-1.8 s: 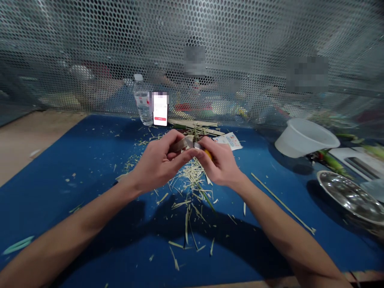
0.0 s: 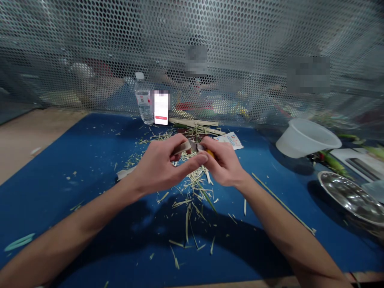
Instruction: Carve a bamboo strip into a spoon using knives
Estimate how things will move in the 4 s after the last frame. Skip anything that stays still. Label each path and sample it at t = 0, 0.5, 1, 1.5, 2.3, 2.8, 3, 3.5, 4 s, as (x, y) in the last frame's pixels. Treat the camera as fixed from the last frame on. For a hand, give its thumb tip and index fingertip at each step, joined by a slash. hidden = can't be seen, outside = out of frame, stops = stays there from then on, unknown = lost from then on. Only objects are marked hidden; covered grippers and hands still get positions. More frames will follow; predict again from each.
short pale bamboo strip: (181, 148) (180, 151) (179, 148) (172, 142) (185, 150) (187, 150) (184, 149) (180, 152) (181, 151)
yellow utility knife: (206, 150) (206, 154) (205, 150) (202, 138) (206, 152) (205, 149) (204, 152) (199, 154) (201, 151)
left hand: (204, 159)/(187, 159) (205, 163)/(186, 165) (203, 156)/(187, 161) (195, 152)/(163, 156) (193, 156)/(181, 164) (193, 162)/(181, 166) (198, 164)/(184, 164) (205, 167)/(177, 166) (207, 164)/(186, 167)
right hand: (196, 156)/(206, 160) (195, 158)/(204, 161) (194, 154)/(202, 158) (200, 142)/(208, 151) (195, 157)/(204, 163) (199, 156)/(209, 162) (196, 159)/(206, 163) (191, 160)/(201, 161) (193, 157)/(200, 157)

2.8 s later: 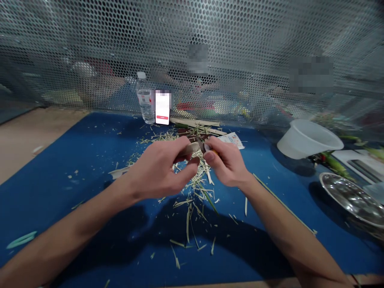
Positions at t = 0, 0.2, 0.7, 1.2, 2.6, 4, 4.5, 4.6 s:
yellow utility knife: (207, 149) (206, 152) (200, 154) (203, 150) (202, 146) (202, 150) (200, 145) (201, 145)
left hand: (194, 162)/(183, 166) (200, 164)/(186, 163) (207, 167)/(179, 166) (209, 164)/(188, 167) (208, 157)/(179, 164) (208, 161)/(182, 167) (206, 157)/(189, 159) (203, 155)/(186, 160)
right hand: (201, 155)/(210, 161) (198, 158)/(208, 163) (193, 160)/(203, 160) (195, 156)/(202, 157) (198, 148)/(203, 154) (196, 153)/(200, 155) (195, 148)/(201, 154) (195, 147)/(202, 153)

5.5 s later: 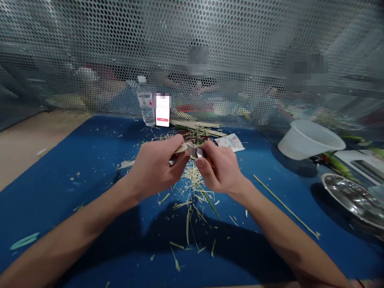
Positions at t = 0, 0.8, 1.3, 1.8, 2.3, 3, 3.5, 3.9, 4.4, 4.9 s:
short pale bamboo strip: (181, 149) (182, 149) (179, 148) (191, 145) (189, 151) (185, 155) (188, 145) (185, 146) (186, 144) (185, 139)
yellow utility knife: (201, 153) (200, 152) (203, 139) (206, 151) (206, 157) (199, 146) (216, 136) (209, 136) (204, 137) (205, 135)
left hand: (189, 151)/(175, 162) (206, 165)/(180, 170) (193, 153)/(175, 161) (194, 153)/(193, 147) (199, 167)/(185, 165) (200, 158)/(172, 172) (191, 152)/(186, 159) (189, 152)/(186, 156) (185, 147)/(183, 152) (187, 144)/(192, 147)
right hand: (195, 160)/(202, 164) (194, 158)/(203, 163) (198, 142)/(204, 151) (202, 158)/(208, 162) (199, 163)/(206, 164) (196, 150)/(203, 156) (209, 140)/(209, 137) (204, 139)/(201, 133) (201, 144)/(193, 132) (203, 148)/(195, 126)

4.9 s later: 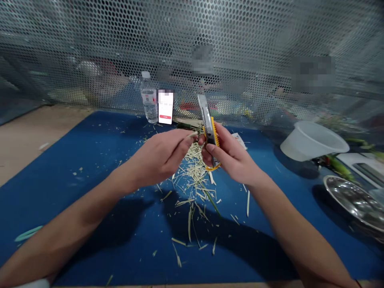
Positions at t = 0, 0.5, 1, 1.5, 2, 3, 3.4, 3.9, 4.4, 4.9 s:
short pale bamboo strip: (191, 137) (187, 133) (190, 133) (193, 144) (193, 148) (196, 150) (192, 156) (187, 158) (187, 158) (188, 151)
yellow utility knife: (211, 133) (211, 134) (219, 140) (217, 154) (218, 157) (219, 159) (215, 162) (210, 164) (209, 165) (212, 161)
left hand: (193, 142)/(197, 145) (193, 134)/(195, 152) (193, 139)/(198, 139) (208, 170)/(195, 155) (207, 169)/(188, 161) (212, 174)/(192, 164) (212, 182)/(188, 170) (212, 185)/(184, 175) (211, 181)/(182, 177) (215, 174)/(186, 175)
right hand: (209, 147)/(201, 124) (214, 151)/(203, 123) (214, 152)/(210, 134) (204, 159)/(210, 156) (204, 163)/(214, 162) (203, 166)/(216, 163) (204, 174)/(213, 164) (199, 170)/(208, 163) (197, 169)/(207, 165) (200, 167)/(209, 163)

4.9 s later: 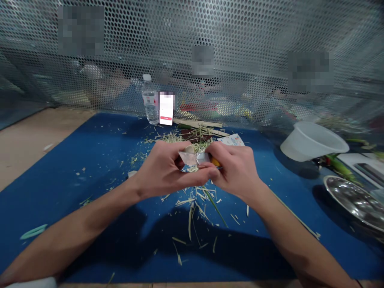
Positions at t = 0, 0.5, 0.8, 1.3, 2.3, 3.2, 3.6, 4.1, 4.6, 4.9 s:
short pale bamboo strip: (188, 150) (187, 151) (190, 157) (178, 160) (193, 138) (188, 146) (186, 142) (182, 144) stops
yellow utility knife: (211, 160) (214, 161) (213, 164) (222, 145) (220, 139) (214, 157) (212, 153) (211, 148) stops
left hand: (214, 172)/(186, 173) (216, 178)/(188, 176) (217, 188)/(191, 179) (211, 162)/(172, 175) (195, 141)/(198, 146) (206, 164)/(182, 165) (206, 155)/(185, 166) (209, 151)/(189, 161) (207, 143)/(186, 159) (203, 142)/(181, 161)
right hand: (200, 166)/(209, 163) (197, 166)/(212, 164) (196, 173)/(209, 166) (206, 147)/(218, 152) (219, 142)/(203, 140) (205, 166)/(207, 153) (201, 157)/(213, 157) (200, 150)/(213, 151) (200, 149)/(213, 150) (201, 147)/(215, 151)

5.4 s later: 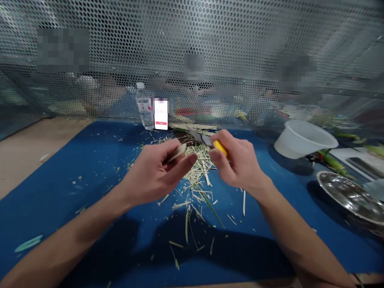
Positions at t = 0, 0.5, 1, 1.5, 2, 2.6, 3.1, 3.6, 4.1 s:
short pale bamboo strip: (177, 152) (183, 155) (172, 159) (173, 156) (169, 150) (184, 153) (177, 158) (166, 158) (176, 151)
yellow utility knife: (216, 145) (209, 161) (207, 158) (207, 152) (213, 147) (212, 153) (206, 159) (206, 143) (209, 155)
left hand: (195, 160)/(175, 169) (205, 181)/(183, 176) (202, 168)/(184, 178) (198, 159)/(173, 176) (187, 154)/(169, 166) (191, 161)/(194, 152) (201, 167)/(176, 175) (188, 150)/(161, 175) (187, 159)/(176, 167)
right hand: (207, 152)/(210, 152) (199, 169)/(205, 165) (194, 162)/(208, 162) (193, 155)/(209, 155) (201, 154)/(210, 154) (203, 160)/(202, 154) (197, 166)/(204, 164) (197, 147)/(209, 148) (198, 163)/(205, 161)

